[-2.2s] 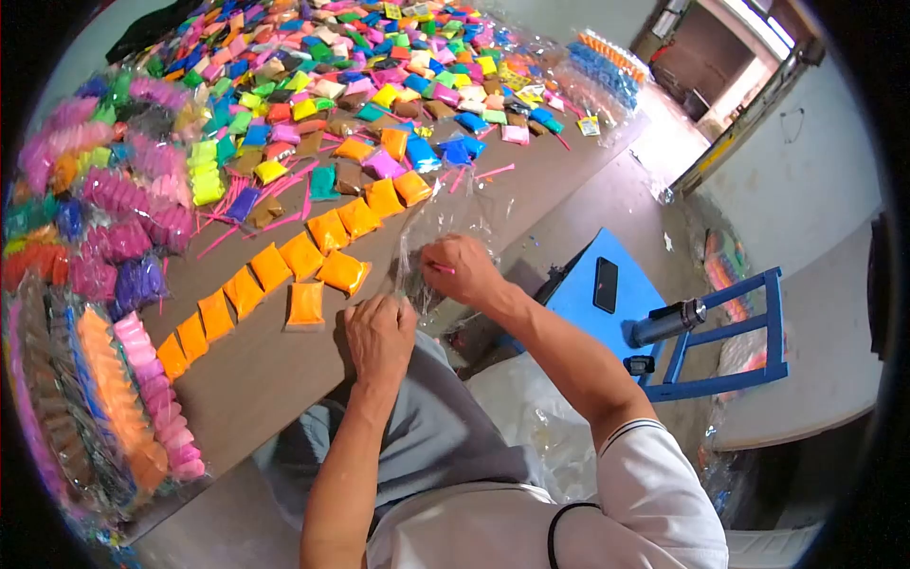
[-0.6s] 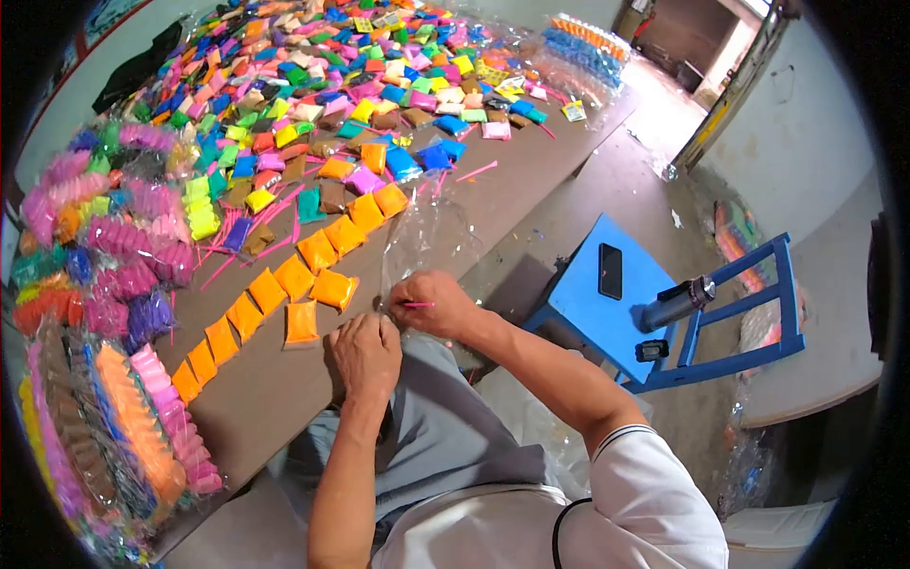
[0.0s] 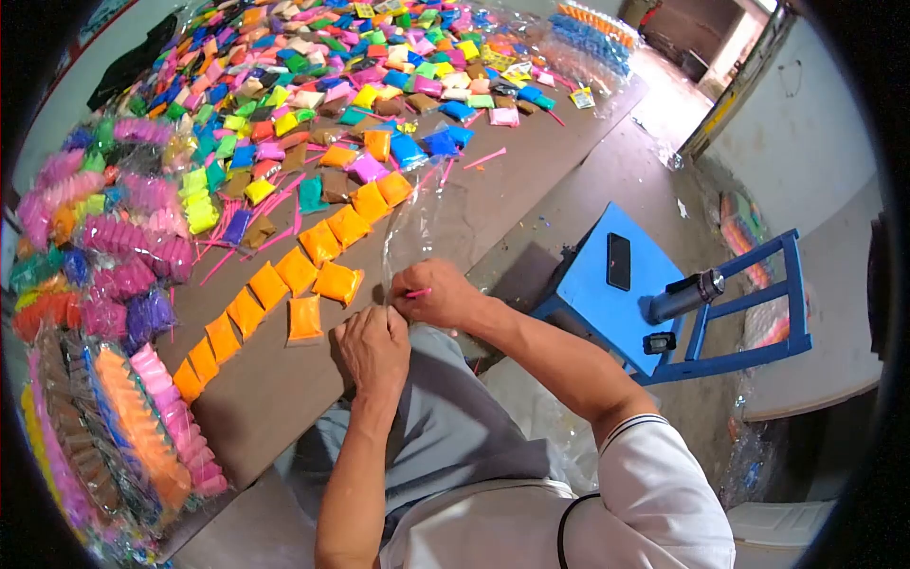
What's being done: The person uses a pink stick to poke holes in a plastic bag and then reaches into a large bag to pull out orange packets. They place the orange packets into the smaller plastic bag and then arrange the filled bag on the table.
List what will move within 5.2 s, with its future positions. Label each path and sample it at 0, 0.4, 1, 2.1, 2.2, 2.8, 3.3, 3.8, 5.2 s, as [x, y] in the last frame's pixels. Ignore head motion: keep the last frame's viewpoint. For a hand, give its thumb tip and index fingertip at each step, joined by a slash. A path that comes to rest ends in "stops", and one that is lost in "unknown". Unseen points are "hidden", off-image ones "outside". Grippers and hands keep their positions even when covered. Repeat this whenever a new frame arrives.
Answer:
pink plastic stick: [417, 293] [419, 288] [417, 288] [560, 273] [567, 296] [510, 354] [536, 380] [560, 392] [547, 391]
small clear plastic bag: [429, 239] [434, 236] [435, 233] [438, 255] [445, 259] [483, 314] [522, 337] [552, 342] [518, 361]
left hand: [390, 311]/[385, 324] [391, 314]/[384, 324] [390, 311]/[386, 323] [389, 320]/[383, 337] [387, 328]/[381, 346] [427, 402]/[417, 412] [429, 422]/[427, 440] [462, 427]/[455, 449] [429, 424]/[429, 445]
right hand: [402, 305]/[403, 298] [400, 297]/[400, 290] [398, 305]/[400, 298] [530, 257]/[524, 265] [542, 274]/[532, 276] [466, 347]/[457, 355] [496, 386]/[478, 377] [523, 389]/[506, 389] [506, 404]/[501, 400]

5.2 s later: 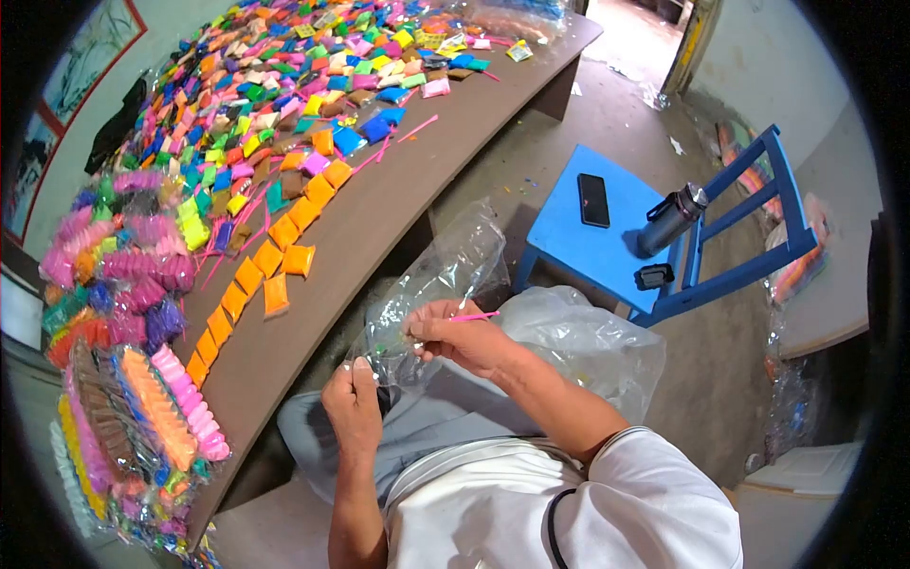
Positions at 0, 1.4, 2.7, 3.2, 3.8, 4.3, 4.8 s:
pink plastic stick: [464, 317] [451, 313] [423, 322] [430, 322] [428, 322] [436, 322] [442, 328]
small clear plastic bag: [432, 292] [422, 291] [412, 296] [417, 297] [421, 298] [420, 296] [438, 280]
left hand: [358, 360]/[368, 384] [354, 348]/[359, 370] [368, 343]/[365, 363] [372, 346]/[368, 365] [375, 345]/[371, 366] [372, 346]/[367, 368] [375, 357]/[362, 367]
right hand: [420, 332]/[416, 329] [403, 318]/[404, 326] [381, 328]/[386, 337] [386, 331]/[387, 335] [389, 333]/[389, 337] [395, 323]/[391, 331] [399, 317]/[419, 329]

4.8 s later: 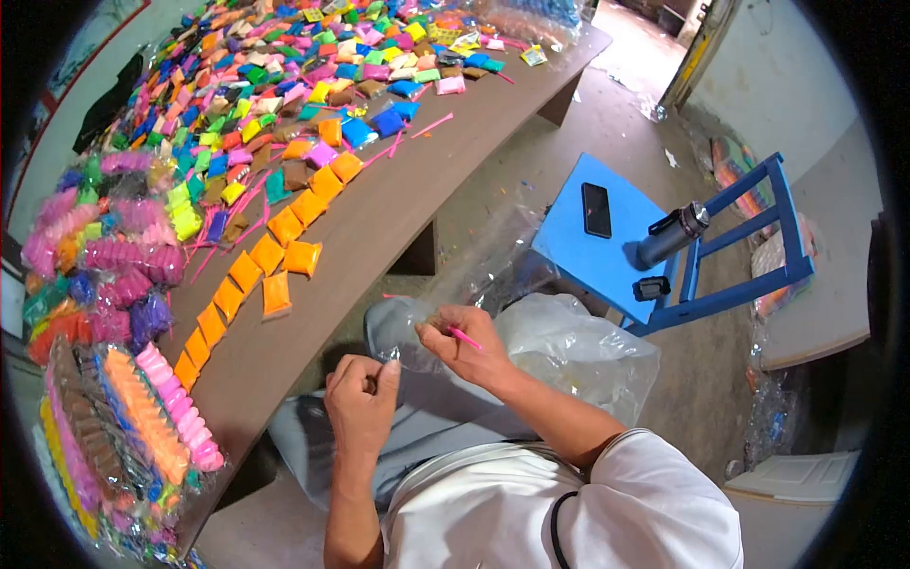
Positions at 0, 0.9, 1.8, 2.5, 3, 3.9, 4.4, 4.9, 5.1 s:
pink plastic stick: [464, 339] [513, 349] [578, 303] [506, 337] [519, 309] [513, 324] [476, 367] [472, 380] [487, 360]
small clear plastic bag: [462, 289] [468, 263] [472, 223] [351, 244] [374, 249] [420, 262] [425, 272] [424, 270] [421, 262]
left hand: [393, 368]/[378, 378] [394, 351]/[393, 358] [387, 295]/[385, 306] [394, 314]/[391, 328] [379, 317]/[389, 319] [404, 331]/[418, 331] [393, 330]/[413, 328] [373, 320]/[393, 324] [371, 315]/[393, 319]
right hand: [420, 326]/[438, 338] [479, 304]/[482, 274] [566, 261]/[553, 268] [461, 300]/[459, 286] [463, 291]/[462, 316] [484, 300]/[516, 269] [438, 358]/[451, 343] [440, 361]/[441, 345] [448, 340]/[432, 324]

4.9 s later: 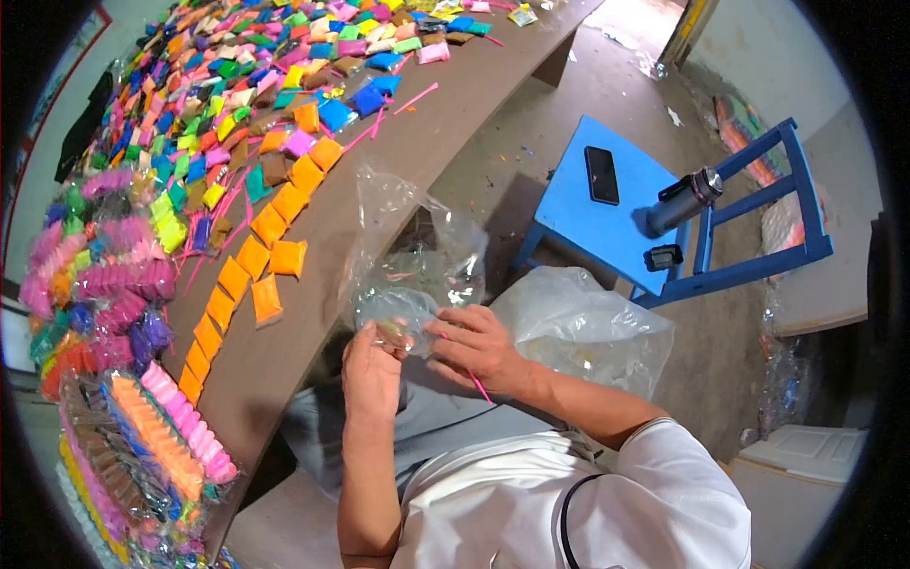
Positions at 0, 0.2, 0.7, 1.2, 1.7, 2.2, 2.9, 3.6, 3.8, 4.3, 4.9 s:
pink plastic stick: [475, 380] [490, 361] [504, 311] [436, 279] [394, 201] [440, 179] [423, 247] [390, 234] [397, 203] [388, 163] [392, 152]
small clear plastic bag: [415, 263] [410, 257] [376, 229] [272, 267] [296, 260] [305, 252] [299, 264] [279, 277] [288, 256] [298, 243] [324, 239]
left hand: [365, 323]/[387, 325] [360, 320]/[384, 321] [344, 297]/[366, 294] [334, 300]/[349, 300] [309, 275]/[329, 292] [315, 277]/[323, 294] [304, 282]/[323, 308] [298, 283]/[317, 318] [290, 297]/[317, 329] [249, 306]/[251, 313] [303, 285]/[306, 311]
right hand: [440, 360]/[439, 345] [445, 341]/[428, 324] [478, 272]/[453, 282] [392, 250]/[392, 257] [362, 196]/[373, 197] [405, 177]/[401, 194] [394, 241]/[398, 207] [368, 237]/[356, 213] [364, 223]/[369, 215] [364, 203]/[357, 200] [361, 186]/[367, 188]

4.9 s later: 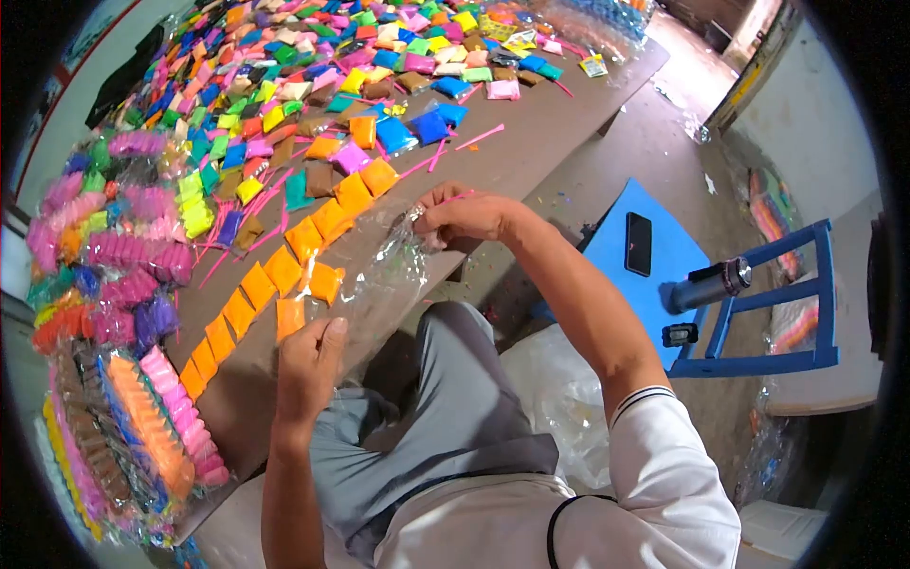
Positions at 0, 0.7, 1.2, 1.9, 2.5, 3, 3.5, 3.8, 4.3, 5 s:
pink plastic stick: [455, 199] [419, 262] [456, 226] [432, 285] [425, 251] [417, 241] [404, 294] [417, 281] [421, 241] [391, 255]
small clear plastic bag: [370, 277] [354, 292] [359, 293] [354, 292] [353, 285] [353, 288] [346, 291] [352, 287] [354, 286] [346, 295]
left hand: [340, 323]/[338, 348] [342, 318]/[329, 346] [350, 317]/[333, 340] [352, 318]/[334, 342] [357, 321]/[338, 339] stops
right hand: [417, 228]/[422, 232] [395, 262]/[384, 248] [435, 223]/[430, 227] [406, 267]/[401, 261] [406, 239]/[411, 238] [406, 239]/[407, 232] [395, 278]/[398, 274] [409, 259]/[408, 254] [408, 232]/[416, 232] [396, 255]/[396, 250]

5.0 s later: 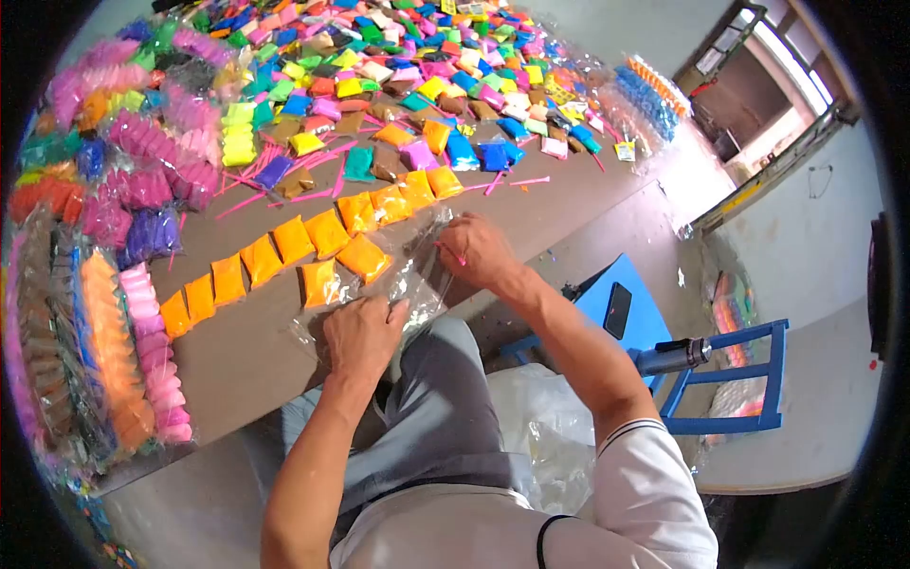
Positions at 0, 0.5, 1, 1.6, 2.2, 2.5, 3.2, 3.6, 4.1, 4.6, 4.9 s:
pink plastic stick: [451, 253] [449, 298] [463, 275] [466, 240] [437, 297] [468, 270] [544, 204] [533, 178] stops
small clear plastic bag: [391, 277] [385, 282] [388, 278] [392, 275] [390, 273] [395, 270] [418, 270] [431, 287] [460, 352] [439, 440] [413, 400]
left hand: [404, 305]/[380, 318] [401, 307]/[381, 318] [400, 307]/[382, 319] [403, 306]/[384, 316] [404, 308]/[383, 318] [402, 308]/[383, 319] [408, 323]/[382, 344] [407, 348]/[382, 372] [428, 415]/[409, 426] [376, 501]/[360, 494] [304, 534]/[299, 514]
right hand: [447, 256]/[449, 251] [435, 281]/[436, 278] [443, 264]/[444, 259] [456, 238]/[468, 240] [429, 278]/[438, 276] [458, 262]/[459, 260] [548, 198]/[551, 188] [538, 198]/[519, 201] [544, 282]/[542, 286] [526, 367]/[525, 365] [534, 363]/[528, 368]

